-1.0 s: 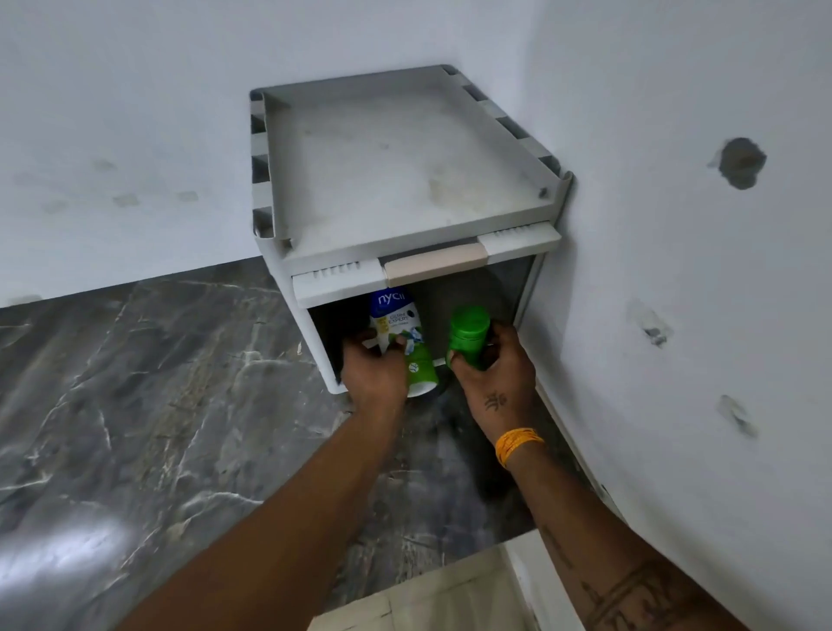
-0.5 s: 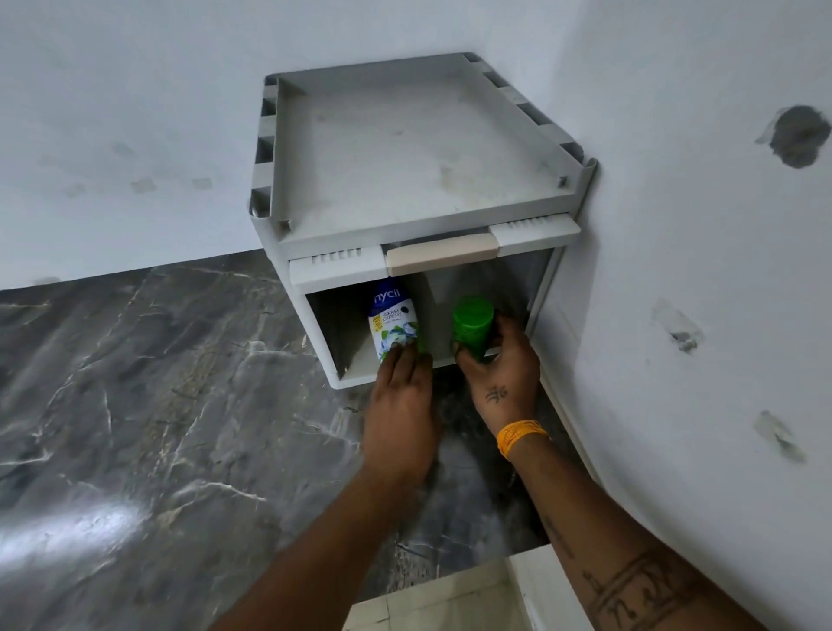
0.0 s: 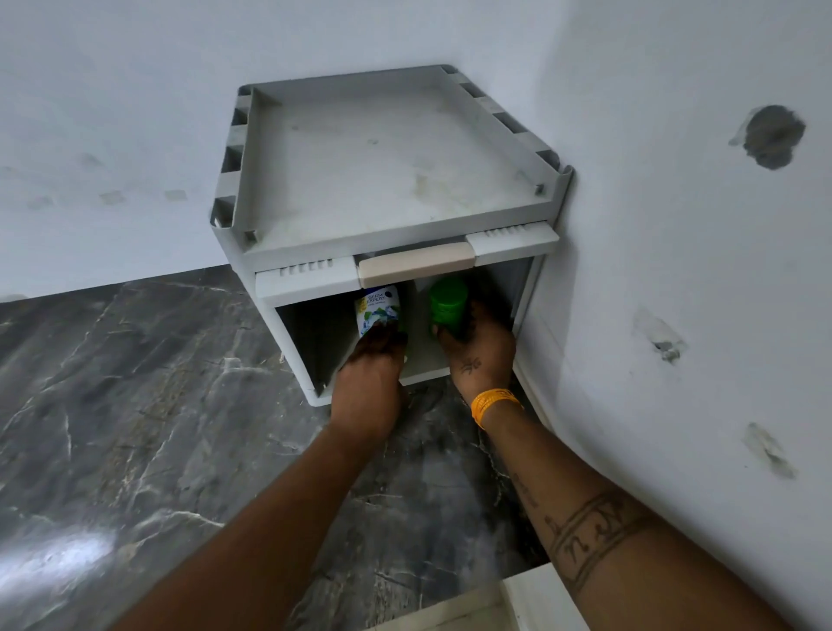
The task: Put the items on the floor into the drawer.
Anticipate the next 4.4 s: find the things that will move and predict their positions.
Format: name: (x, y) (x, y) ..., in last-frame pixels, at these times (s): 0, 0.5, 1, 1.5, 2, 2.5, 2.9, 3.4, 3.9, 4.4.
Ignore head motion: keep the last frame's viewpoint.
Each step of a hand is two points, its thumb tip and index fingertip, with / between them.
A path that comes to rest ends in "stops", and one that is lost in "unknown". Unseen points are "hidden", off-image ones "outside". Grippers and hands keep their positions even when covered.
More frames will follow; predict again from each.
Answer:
ribbed white drawer door with beige handle: (413, 261) (413, 261) (395, 270) (412, 281) (449, 341) (438, 366) (426, 340) (411, 338) stops
left hand: (384, 389)/(398, 341) (419, 408)/(430, 369) (308, 293)/(321, 234) (253, 274)/(287, 237) (236, 279)/(282, 235) (255, 268)/(287, 232) (271, 255)/(292, 226) (341, 413)/(338, 394) (353, 412)/(350, 386) (335, 411)/(341, 388)
right hand: (433, 326)/(455, 305) (459, 360)/(468, 340) (413, 301)/(411, 254) (380, 313)/(387, 281) (428, 469)/(441, 427) (420, 509)/(425, 459) (399, 431)/(400, 389) (451, 353)/(466, 364) (462, 353)/(469, 349) (470, 354)/(473, 349)

